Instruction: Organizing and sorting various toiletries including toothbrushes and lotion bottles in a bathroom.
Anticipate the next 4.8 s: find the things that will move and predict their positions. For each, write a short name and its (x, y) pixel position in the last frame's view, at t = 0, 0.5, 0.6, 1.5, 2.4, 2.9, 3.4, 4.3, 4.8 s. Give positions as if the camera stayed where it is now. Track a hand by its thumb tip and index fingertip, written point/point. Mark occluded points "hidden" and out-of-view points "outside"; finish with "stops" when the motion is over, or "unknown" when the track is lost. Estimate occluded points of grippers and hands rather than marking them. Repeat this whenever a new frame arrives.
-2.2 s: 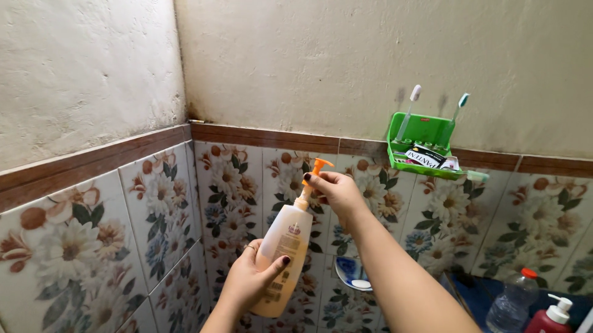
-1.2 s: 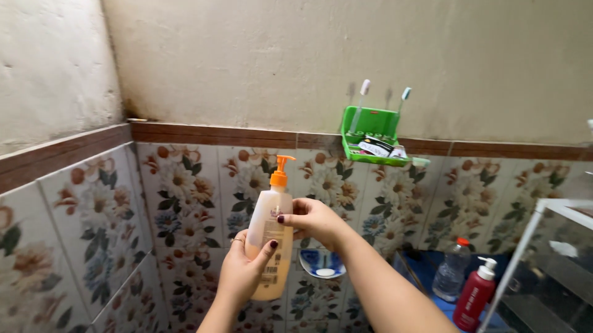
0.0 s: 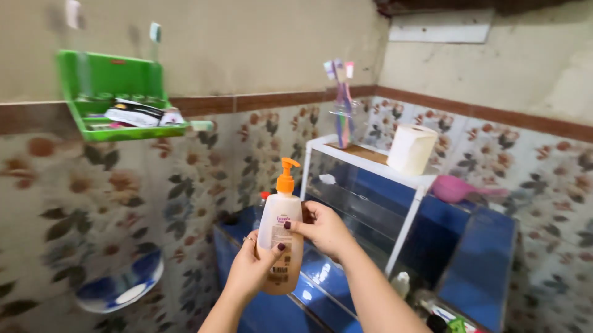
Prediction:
peach lotion bottle with orange pump: (281, 239) (307, 239) (310, 240) (337, 253) (340, 252) (340, 254) (334, 247) stops
left hand: (282, 245)/(272, 232) (306, 250)/(304, 237) (310, 252)/(309, 240) (336, 268)/(335, 254) (338, 268)/(337, 253) (337, 269)/(334, 252) (330, 261)/(325, 243) (361, 292)/(353, 276) outside/(410, 324)
right hand: (288, 224)/(289, 214) (318, 234)/(320, 221) (321, 238)/(324, 224) (345, 261)/(351, 247) (346, 258)/(352, 246) (346, 260)/(354, 247) (351, 264)/(366, 251) (420, 326)/(437, 304) outside

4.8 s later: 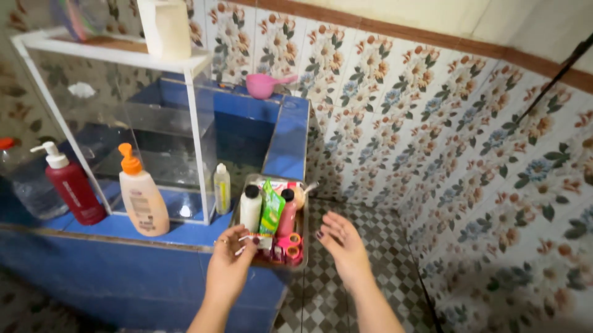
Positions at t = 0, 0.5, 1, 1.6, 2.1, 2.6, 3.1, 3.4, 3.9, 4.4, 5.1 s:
peach-colored plastic refill pouch: (296, 195) (296, 195) (296, 195) (296, 195) (285, 197) (277, 202) (281, 200) (284, 192) (299, 179) (303, 176) (298, 181)
left hand: (252, 242)/(243, 229) (262, 191)/(254, 181) (262, 160)/(256, 152) (310, 154)/(300, 145) (310, 186)/(288, 183) (294, 192)/(277, 201) (299, 191)/(287, 193) (308, 184)/(286, 188) (310, 172)/(303, 170) (314, 169)/(306, 169) (314, 178)/(293, 172)
right hand: (322, 235)/(329, 215) (322, 198)/(326, 183) (316, 166)/(319, 155) (319, 154)/(314, 144) (299, 184)/(291, 176) (297, 194)/(289, 186) (299, 187)/(295, 186) (302, 180)/(297, 181) (321, 163)/(316, 164) (333, 158)/(325, 156) (322, 156)/(306, 154)

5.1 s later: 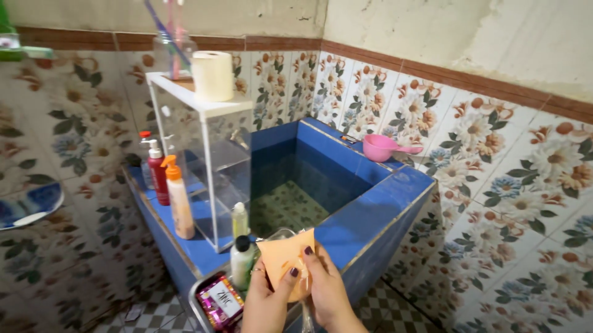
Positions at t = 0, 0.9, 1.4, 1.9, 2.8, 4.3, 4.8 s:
peach-colored plastic refill pouch: (288, 264) outside outside (80, 213) (144, 175) (213, 210) (212, 207)
left hand: (291, 271)/(278, 250) outside (27, 288)/(29, 267) (98, 223)/(89, 209) (158, 190)/(159, 178) (226, 227)/(229, 214) (222, 237)/(227, 202)
right hand: (310, 250)/(302, 238) (3, 300)/(9, 284) (36, 264)/(41, 253) (108, 203)/(112, 195) (158, 174)/(169, 168) (231, 222)/(258, 214) (208, 216)/(241, 205)

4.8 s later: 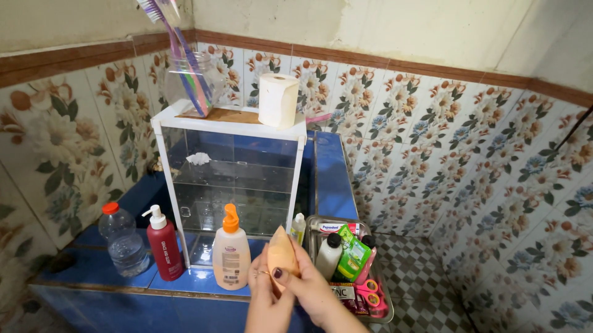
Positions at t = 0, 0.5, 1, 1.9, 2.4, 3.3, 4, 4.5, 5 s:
peach-colored plastic refill pouch: (281, 256) (291, 263) (277, 265) (274, 266) (273, 264) (275, 262) (277, 264) (282, 266) (290, 275)
left hand: (292, 281)/(266, 245) (274, 267)/(268, 255) (272, 262)/(279, 249) (274, 264)/(279, 252) (271, 262)/(277, 249) (273, 260)/(276, 249) (274, 259)/(276, 248) (277, 263)/(257, 245) (281, 253)/(278, 238)
right hand: (278, 270)/(286, 238) (295, 263)/(286, 250) (287, 262)/(283, 251) (295, 238)/(288, 239) (296, 235)/(289, 232) (283, 263)/(282, 244) (279, 280)/(278, 248) (282, 280)/(282, 253) (284, 291)/(284, 257)

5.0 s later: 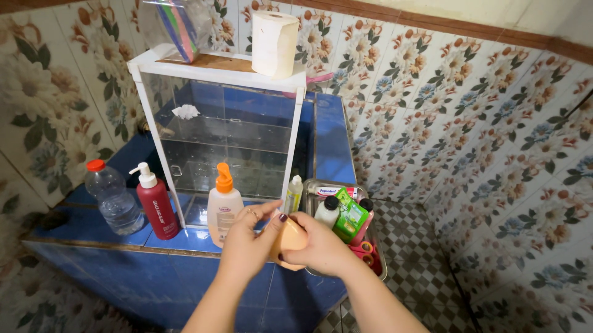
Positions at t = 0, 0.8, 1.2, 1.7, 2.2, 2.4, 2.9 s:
peach-colored plastic refill pouch: (289, 240) (291, 245) (307, 251) (332, 246) (325, 237) (317, 239) (318, 241)
left hand: (281, 219)/(279, 204) (279, 221)/(280, 218) (298, 230)/(301, 228) (326, 238)/(303, 212) (316, 223)/(325, 217) (310, 223)/(319, 217) (311, 226)/(316, 221)
right hand: (283, 256)/(284, 223) (285, 263)/(289, 228) (310, 240)/(308, 226) (343, 232)/(341, 229) (336, 220)/(334, 217) (359, 215)/(354, 208) (367, 256)/(363, 246)

